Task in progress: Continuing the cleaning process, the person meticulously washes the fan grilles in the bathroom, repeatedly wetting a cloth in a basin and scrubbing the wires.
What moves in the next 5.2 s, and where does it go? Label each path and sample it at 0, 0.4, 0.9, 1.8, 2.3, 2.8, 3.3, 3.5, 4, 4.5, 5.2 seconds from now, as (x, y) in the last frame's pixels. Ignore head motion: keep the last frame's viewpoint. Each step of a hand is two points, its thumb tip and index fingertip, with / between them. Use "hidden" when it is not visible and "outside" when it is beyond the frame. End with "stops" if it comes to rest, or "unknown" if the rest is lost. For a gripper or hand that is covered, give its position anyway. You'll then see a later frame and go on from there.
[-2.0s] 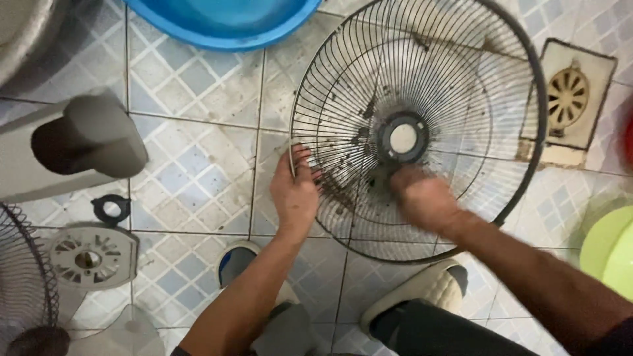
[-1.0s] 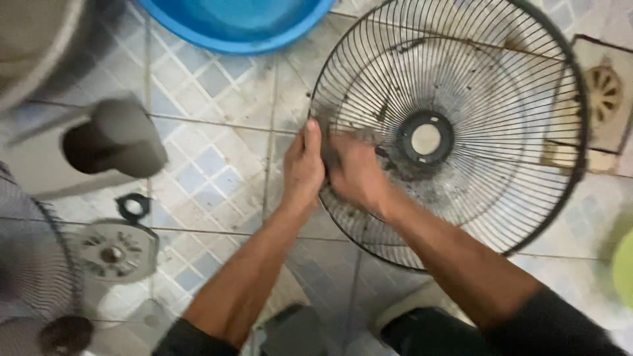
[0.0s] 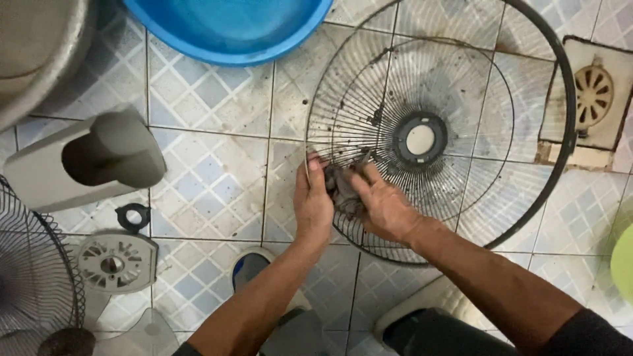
round wire fan grille with white center cap: (433, 131) (426, 130) (435, 149) (440, 139) (440, 142) (442, 143) (438, 143) stops
gray cleaning cloth: (344, 188) (324, 178) (334, 158) (413, 136) (443, 107) stops
left hand: (313, 156)/(314, 152) (319, 101)/(310, 97) (320, 158)/(312, 147) (321, 159)/(318, 142) (320, 158)/(315, 139) (323, 163)/(318, 144) (322, 162)/(318, 144) (322, 162)/(318, 144) (321, 162)/(318, 143) (322, 162)/(319, 145) (326, 166)/(321, 145)
right hand: (365, 199)/(348, 175) (340, 188)/(333, 167) (350, 159)/(351, 138) (417, 151)/(415, 133) (364, 124)/(377, 111) (362, 111)/(368, 108) (373, 99)/(375, 98) (381, 99)/(378, 101) (389, 131)/(387, 121) (436, 55)/(442, 48) (360, 112)/(362, 106)

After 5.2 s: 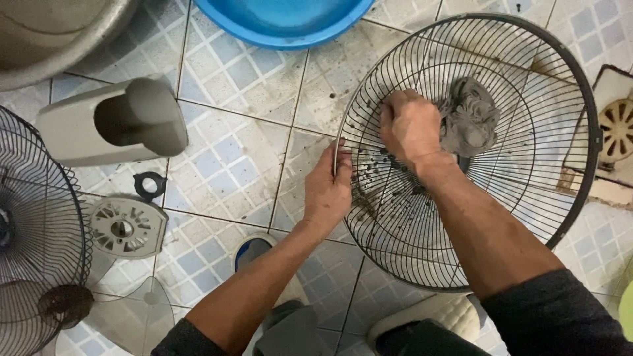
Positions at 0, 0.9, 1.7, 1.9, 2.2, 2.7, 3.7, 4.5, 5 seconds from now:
gray cleaning cloth: (467, 118) (467, 118) (467, 118) (467, 118) (467, 118) (467, 118) (447, 121) (375, 142) (420, 95)
left hand: (345, 161)/(343, 140) (348, 162)/(348, 143) (352, 170)/(345, 148) (354, 174)/(351, 159) (355, 177)/(350, 160) (356, 179)/(350, 165) (366, 115)/(346, 110) (360, 128)/(355, 122) (356, 143)/(349, 127)
right hand: (385, 114)/(389, 108) (428, 85)/(423, 89) outside outside/(455, 1) (479, 2)/outside (446, 33)/(454, 7) (429, 155)/(457, 103) (375, 165)/(373, 147) (430, 113)/(428, 92)

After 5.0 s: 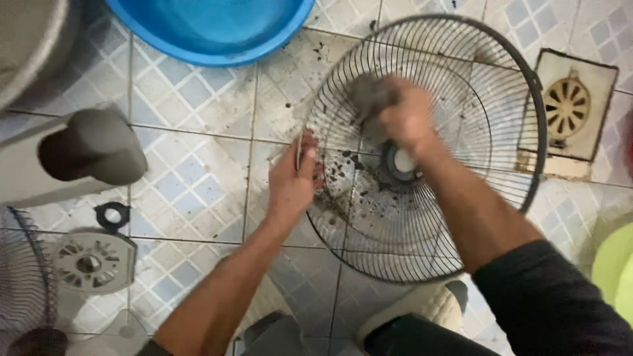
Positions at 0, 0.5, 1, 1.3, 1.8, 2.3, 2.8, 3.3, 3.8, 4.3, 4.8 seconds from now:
round wire fan grille with white center cap: (417, 151) (425, 157) (421, 156) (419, 161) (417, 154) (426, 154) (422, 160) (420, 164) (433, 168) (425, 163) (410, 148)
gray cleaning cloth: (370, 100) (329, 156) (367, 86) (322, 165) (371, 96) (338, 131) (344, 114) (456, 99) (348, 120) (430, 102) (447, 87)
left hand: (315, 152)/(308, 137) (321, 146)/(310, 141) (318, 165)/(316, 155) (311, 157)/(307, 150) (308, 172)/(301, 162) (332, 120)/(316, 122) (316, 148)/(310, 137) (328, 155)/(307, 148) (337, 126)/(332, 128) (322, 143)/(324, 130) (301, 146)/(305, 125)
right hand: (386, 115)/(382, 95) (340, 156)/(329, 145) (367, 105)/(382, 79) (335, 173)/(331, 163) (379, 140)/(376, 90) (354, 147)/(345, 141) (352, 145)/(351, 130) (458, 113)/(484, 94) (359, 151)/(357, 124) (416, 131)/(421, 112) (426, 103)/(476, 75)

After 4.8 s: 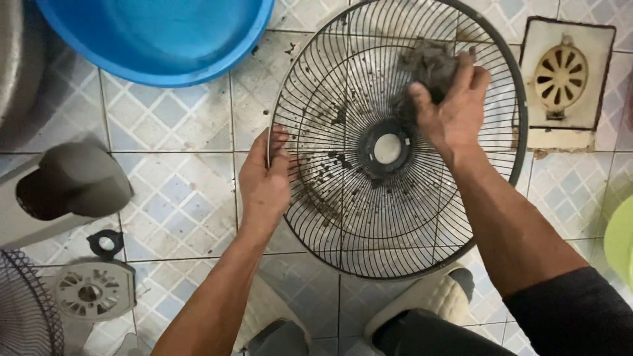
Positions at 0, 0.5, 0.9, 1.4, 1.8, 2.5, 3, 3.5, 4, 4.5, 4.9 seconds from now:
gray cleaning cloth: (430, 71) (323, 117) (450, 87) (402, 85) (307, 145) (364, 112) (305, 115) (459, 106) (376, 74) (408, 91) (394, 205)
left hand: (283, 151)/(285, 128) (286, 156)/(284, 128) (289, 161)/(282, 133) (284, 161)/(280, 133) (283, 160)/(276, 130) (283, 164)/(269, 136) (283, 163)/(273, 135) (286, 168)/(274, 141) (285, 164)/(275, 137) (282, 160)/(272, 133) (281, 159)/(272, 133)
right hand: (410, 90)/(461, 54) (340, 147)/(337, 134) (436, 115)/(444, 101) (421, 115)/(430, 89) (323, 171)/(317, 158) (386, 131)/(391, 110) (322, 139)/(314, 131) (467, 134)/(479, 112) (376, 96)/(376, 81) (426, 108)/(426, 97) (391, 234)/(393, 221)

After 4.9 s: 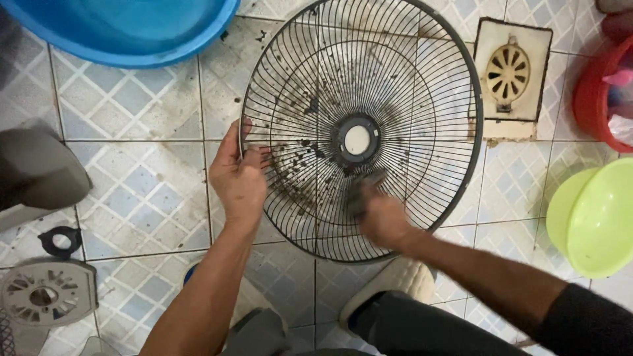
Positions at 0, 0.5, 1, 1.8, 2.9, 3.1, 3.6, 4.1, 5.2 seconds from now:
round wire fan grille with white center cap: (360, 131) (359, 130) (364, 126) outside (360, 110) (355, 118) (371, 112) (367, 111) (357, 120)
gray cleaning cloth: (364, 193) (372, 114) (459, 172) hidden (393, 141) (369, 159) (341, 156) (381, 104) (393, 92)
left hand: (253, 147)/(242, 121) (252, 137)/(238, 109) (338, 263)/(348, 235) outside (301, 174)/(246, 166) (296, 188)/(249, 177) (310, 186)/(283, 179) (325, 184)/(295, 192) (286, 176)/(272, 177)
right hand: (361, 220)/(363, 208) (382, 138)/(387, 108) (455, 178)/(465, 170) outside (399, 174)/(400, 144) (373, 190)/(369, 157) (361, 164)/(365, 152) (378, 126)/(389, 112) (385, 130)/(384, 80)

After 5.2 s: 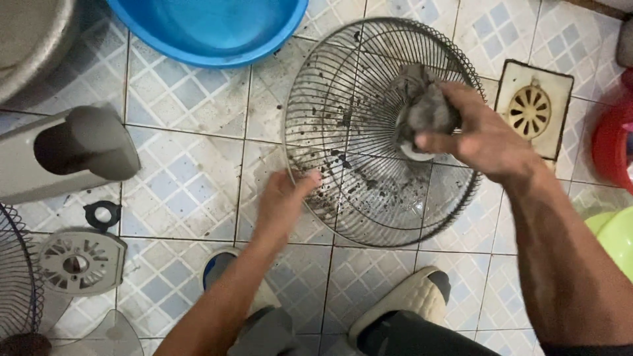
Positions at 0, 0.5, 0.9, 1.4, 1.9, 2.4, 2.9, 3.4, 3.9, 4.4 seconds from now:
round wire fan grille with white center cap: (388, 133) (405, 141) (407, 147) (381, 140) (380, 156) (374, 144) (394, 142) stops
gray cleaning cloth: (425, 109) (383, 119) (351, 127) (502, 181) (494, 187) (491, 172) (516, 160) (439, 119) (353, 164) (322, 166)
left hand: (317, 175)/(302, 177) (351, 202)/(337, 179) (347, 203)/(328, 206) (333, 216)/(309, 215) (329, 246)/(308, 257) (334, 249)/(324, 248) (284, 144)/(288, 153) (313, 171)/(281, 154) (327, 176)/(296, 158) (328, 188)/(294, 163)
right hand: (416, 141)/(417, 99) (396, 131)/(399, 122) (366, 145)/(364, 135) (523, 153)/(519, 168) (483, 169)/(474, 172) (482, 156)/(473, 157) (505, 152)/(510, 149) (417, 123)/(452, 102) (366, 181)/(367, 175) (345, 193)/(342, 178)

